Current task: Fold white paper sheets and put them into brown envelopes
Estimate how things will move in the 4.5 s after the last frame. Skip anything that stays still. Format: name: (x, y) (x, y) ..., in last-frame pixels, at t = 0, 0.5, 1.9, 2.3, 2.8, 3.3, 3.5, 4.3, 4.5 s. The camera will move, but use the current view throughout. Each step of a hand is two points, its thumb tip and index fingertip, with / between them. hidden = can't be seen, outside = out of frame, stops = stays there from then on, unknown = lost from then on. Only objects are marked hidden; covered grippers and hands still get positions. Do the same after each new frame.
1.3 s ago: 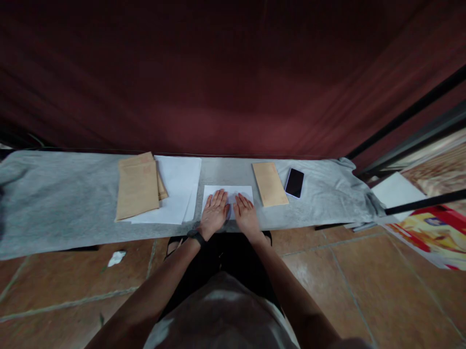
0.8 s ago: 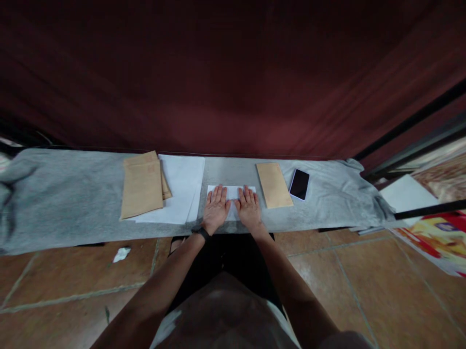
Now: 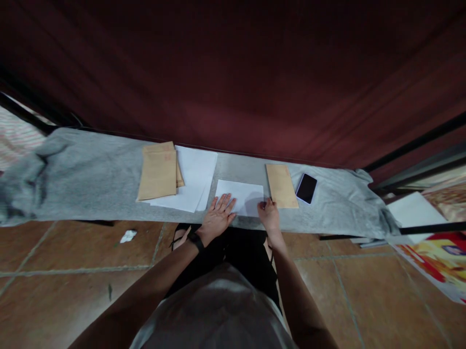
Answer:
left hand: (234, 214)/(236, 201) (231, 216)/(236, 201) (223, 215)/(236, 207) (231, 217)/(238, 212) (236, 227)/(243, 213) (233, 205)/(235, 195) (226, 223)/(233, 206) (215, 215)/(228, 210) (217, 216)/(227, 212)
right hand: (260, 204)/(262, 201) (261, 208)/(261, 207) (249, 215)/(250, 216) (264, 220)/(260, 209) (257, 223)/(248, 210) (255, 223)/(247, 210) (254, 222)/(247, 210) (254, 218)/(248, 213) (253, 218)/(248, 215)

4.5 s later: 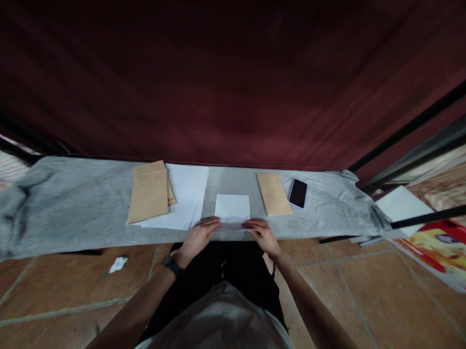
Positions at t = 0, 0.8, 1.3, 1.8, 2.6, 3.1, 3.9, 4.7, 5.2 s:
folded white paper sheet: (232, 211) (233, 205) (232, 205) (232, 206) (233, 204) (233, 205) (235, 202) (230, 205) (228, 205)
left hand: (212, 231)/(222, 226) (217, 209)/(217, 211) (218, 208)/(215, 200) (218, 208)/(220, 203) (236, 210)/(233, 198) (229, 212)/(224, 199) (226, 211)/(231, 203) (218, 203)/(216, 194) (238, 210)/(239, 201)
right hand: (249, 229)/(243, 226) (249, 211)/(248, 213) (248, 210)/(249, 205) (242, 211)/(243, 203) (237, 213)/(240, 201) (246, 212)/(249, 202) (250, 201)/(242, 202) (238, 214)/(237, 219) (237, 214)/(237, 218)

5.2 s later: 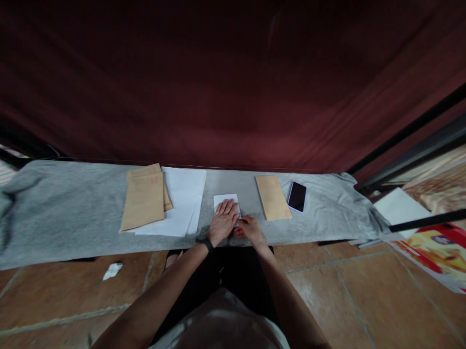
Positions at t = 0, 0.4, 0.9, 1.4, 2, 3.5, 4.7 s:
left hand: (237, 215)/(238, 205) (238, 209)/(238, 198) (232, 230)/(235, 217) (232, 237)/(234, 226) (233, 240)/(239, 228) (233, 240)/(239, 227) (237, 209)/(238, 198)
right hand: (236, 219)/(236, 223) (239, 221)/(236, 225) (240, 221)/(236, 227) (231, 221)/(226, 215) (228, 208)/(225, 198) (235, 208)/(234, 198) (237, 240)/(233, 226)

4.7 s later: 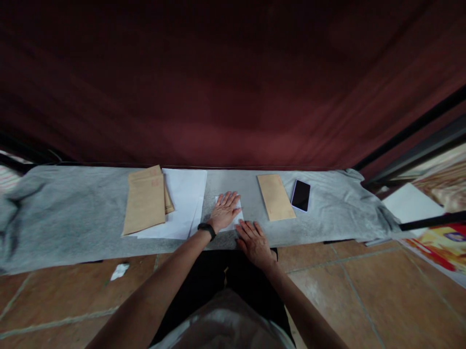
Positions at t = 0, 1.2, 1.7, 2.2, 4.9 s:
left hand: (239, 210)/(240, 198) (237, 215)/(240, 203) (232, 226)/(233, 212) (229, 230)/(232, 216) (226, 230)/(225, 215)
right hand: (239, 242)/(235, 228) (239, 241)/(235, 228) (239, 241)/(235, 228) (243, 217)/(240, 213) unknown

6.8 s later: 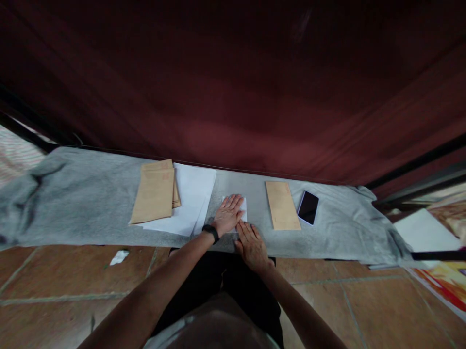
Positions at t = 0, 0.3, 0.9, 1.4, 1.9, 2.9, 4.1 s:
left hand: (242, 212)/(244, 200) (237, 221)/(240, 209) (232, 234)/(236, 221) (233, 234)/(239, 222) (235, 236)/(238, 222) (243, 215)/(244, 202) (236, 226)/(238, 212)
right hand: (237, 242)/(237, 226) (238, 241)/(236, 226) (249, 262)/(238, 246) (276, 296)/(264, 283) (238, 237)/(239, 223) (238, 239)/(240, 224) (243, 232)/(243, 219)

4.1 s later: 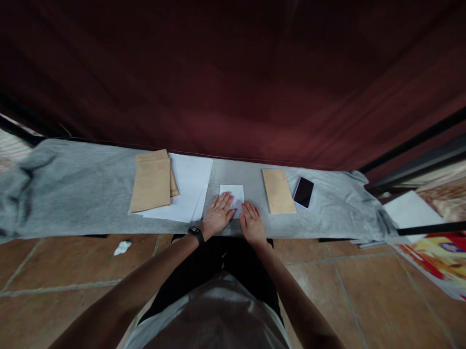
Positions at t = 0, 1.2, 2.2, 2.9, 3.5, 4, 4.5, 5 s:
folded white paper sheet: (232, 201) (231, 199) (232, 201) (243, 179) (232, 202) (232, 202) (232, 202) (228, 186)
left hand: (234, 211)/(235, 198) (231, 207)/(229, 193) (226, 192)/(227, 185) (234, 176)/(235, 175) (225, 220)/(235, 215) (227, 222)/(235, 217) (227, 222)/(235, 217) (225, 222)/(230, 219)
right hand: (241, 216)/(240, 205) (236, 207)/(237, 195) (239, 217)/(239, 205) (251, 198)/(261, 185) (245, 214)/(236, 206) (230, 200)/(227, 190) (234, 190)/(231, 187) (242, 195)/(235, 193)

